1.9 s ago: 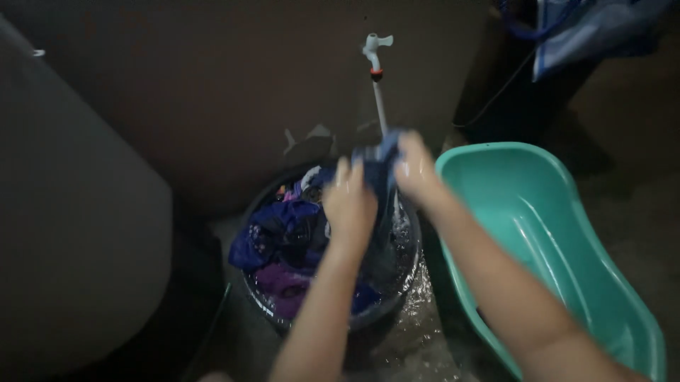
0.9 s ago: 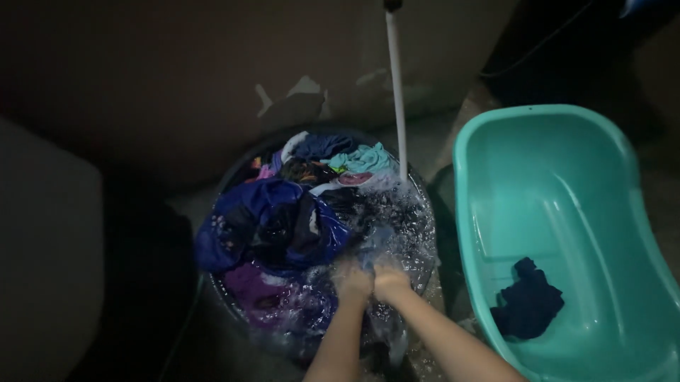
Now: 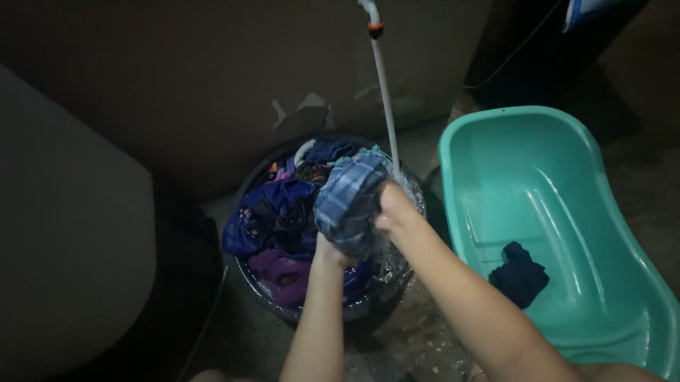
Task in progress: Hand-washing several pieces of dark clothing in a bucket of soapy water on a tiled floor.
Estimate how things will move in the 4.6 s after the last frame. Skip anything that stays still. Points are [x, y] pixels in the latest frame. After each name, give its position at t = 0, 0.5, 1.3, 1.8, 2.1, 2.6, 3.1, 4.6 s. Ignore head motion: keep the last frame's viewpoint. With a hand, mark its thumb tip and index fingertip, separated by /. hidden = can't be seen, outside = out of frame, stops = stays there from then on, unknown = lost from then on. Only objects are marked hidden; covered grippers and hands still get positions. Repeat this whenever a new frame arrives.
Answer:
blue striped garment: [351, 204] [368, 224] [378, 212] [346, 225] [340, 225] [367, 238] [446, 249] [464, 231]
left hand: [334, 206]/[363, 206] [338, 232]/[367, 227] [393, 232]/[393, 231] [328, 209]/[346, 208] [297, 215]/[321, 209] [396, 283]/[393, 276] [430, 228]/[423, 235] [372, 239]/[368, 233]
right hand: [370, 168]/[357, 166] [390, 186]/[357, 196] [355, 196]/[354, 201] [372, 190]/[365, 214] [382, 194]/[360, 205] [356, 212]/[356, 218] [459, 217]/[449, 222] [369, 229]/[365, 225]

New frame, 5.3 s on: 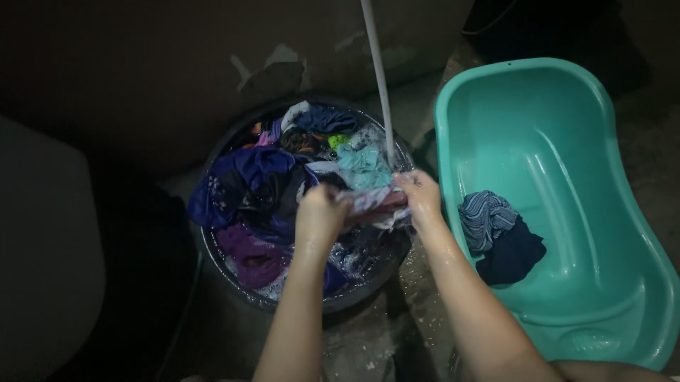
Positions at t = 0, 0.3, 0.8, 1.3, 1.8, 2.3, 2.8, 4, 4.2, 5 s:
pink and white garment: [374, 205] [369, 231] [367, 224] [332, 236] [358, 249] [365, 227] [341, 222] [346, 236] [346, 239] [422, 252]
left hand: [352, 201]/[337, 199] [366, 251]/[357, 242] [333, 198]/[349, 205] [329, 220]/[339, 222] [350, 260]/[353, 244] [332, 203]/[367, 214] [332, 210]/[347, 214] [320, 201]/[342, 205] [347, 212]/[346, 219] [406, 221]/[415, 231]
right hand: [396, 177]/[396, 180] [365, 227]/[365, 220] [401, 193]/[384, 193] [317, 232]/[329, 236] [363, 246]/[366, 228] [383, 191]/[374, 188] [341, 206]/[346, 211] [331, 219]/[339, 216] [349, 199]/[343, 210] [428, 221]/[411, 221]

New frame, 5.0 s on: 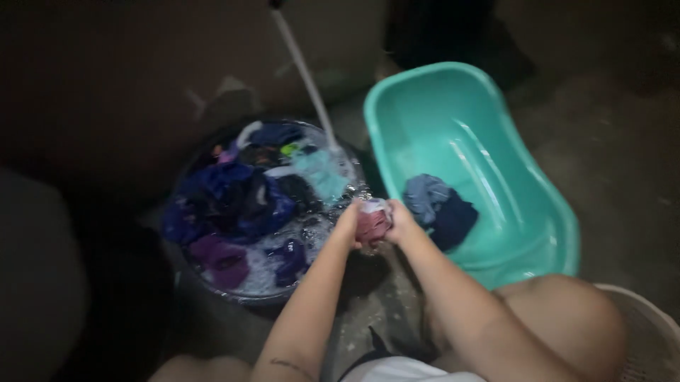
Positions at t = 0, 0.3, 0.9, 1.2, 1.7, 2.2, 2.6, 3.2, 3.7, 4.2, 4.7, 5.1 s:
pink and white garment: [373, 222] [430, 227] [442, 234] stops
light turquoise garment: [321, 174] [321, 174] [321, 174] [321, 174] [308, 189] [297, 203] [295, 211] [312, 188] [290, 192] [311, 198] [318, 216] [279, 195]
left hand: [361, 206]/[371, 214] [403, 228]/[386, 216] [356, 233]/[356, 233] [326, 223]/[325, 217] [331, 222]/[329, 207] [326, 225]/[314, 212] [283, 197]/[292, 196] [309, 165]/[321, 170] [277, 210]/[307, 196] [312, 210]/[314, 217] [329, 228]/[330, 228] [266, 203]/[276, 201]
right hand: [382, 205]/[368, 208] [457, 221]/[435, 219] [355, 217]/[354, 220] [344, 206]/[344, 209] [334, 231]/[336, 231] [303, 201]/[310, 193] [338, 195]/[340, 190] [354, 182]/[336, 184] [255, 233]/[261, 230] [329, 183]/[331, 182] [337, 225]/[329, 209] [297, 197]/[293, 178]

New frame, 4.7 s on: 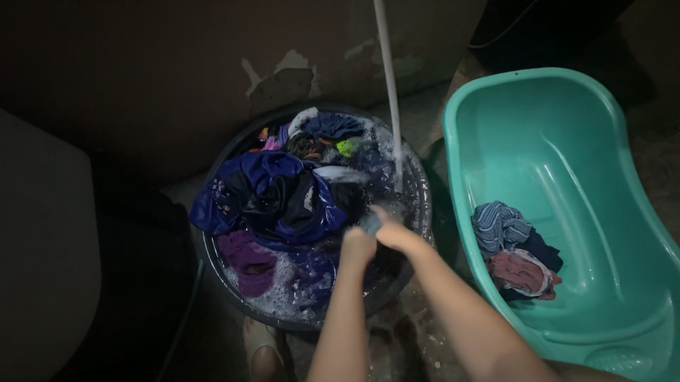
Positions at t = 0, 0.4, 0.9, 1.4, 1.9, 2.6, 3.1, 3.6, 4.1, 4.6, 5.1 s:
light turquoise garment: [370, 223] [350, 204] [354, 208] [380, 252] [478, 222] [491, 243] stops
black garment: [347, 198] [347, 198] [347, 198] [347, 198] [347, 198] [347, 215] [346, 242] [329, 225] [298, 245] [297, 251] [328, 260]
left hand: [371, 232]/[371, 232] [314, 195]/[324, 194] [351, 195]/[348, 199] [383, 240]/[377, 241] [443, 204]/[426, 190] [356, 233]/[346, 208] [352, 261]/[351, 264] [318, 178]/[316, 189] [304, 192]/[293, 171] [254, 198]/[257, 206] [325, 187]/[322, 187]
right hand: [377, 228]/[371, 207] [355, 199]/[354, 174] [347, 184]/[340, 190] [360, 232]/[357, 239] [501, 232]/[481, 225] [367, 212]/[368, 199] [363, 257]/[369, 248] [370, 231]/[368, 212] [346, 222]/[339, 215] [338, 209]/[331, 204] [347, 193]/[344, 189]

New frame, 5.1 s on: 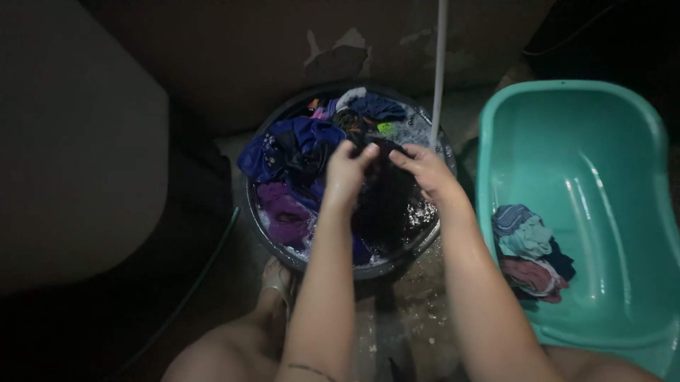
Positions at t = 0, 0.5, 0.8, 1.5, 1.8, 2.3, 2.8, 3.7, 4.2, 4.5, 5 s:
black garment: [382, 193] [384, 193] [399, 203] [394, 215] [381, 227] [373, 204] [364, 200] [376, 205] [404, 199] [392, 202] [426, 209]
left hand: [376, 144]/[372, 146] [419, 72]/[401, 67] [412, 129]/[407, 79] [368, 151]/[358, 149] [374, 98]/[378, 98] [340, 148]/[338, 153] [359, 182]/[351, 189] [385, 117]/[387, 127] [394, 131]/[383, 117] [352, 108]/[349, 96] [371, 186]/[367, 169]
right hand: [393, 156]/[390, 153] [391, 144]/[385, 125] [406, 113]/[404, 108] [443, 124]/[448, 108] [383, 168]/[400, 141] [412, 173]/[411, 175] [395, 200]/[398, 185] [407, 133]/[406, 123] [434, 104]/[439, 104] [439, 139]/[426, 139] [463, 185]/[474, 155]

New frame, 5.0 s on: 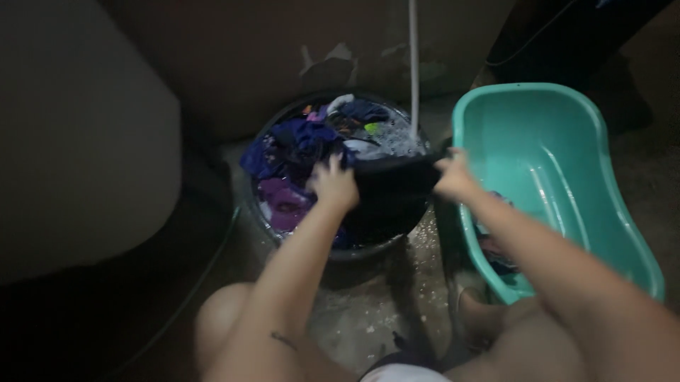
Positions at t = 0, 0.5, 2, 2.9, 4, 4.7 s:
black garment: [391, 196] [365, 227] [368, 185] [374, 210] [378, 243] [337, 168]
left hand: [350, 190]/[346, 176] [364, 257]/[352, 234] [342, 136]/[338, 125] [380, 193]/[371, 169] [369, 228]/[363, 231] [268, 161]/[281, 164]
right hand: [432, 186]/[440, 160] [377, 236]/[369, 232] [397, 134]/[405, 105] [361, 174]/[362, 164] [372, 267]/[371, 261] [399, 125]/[394, 111]

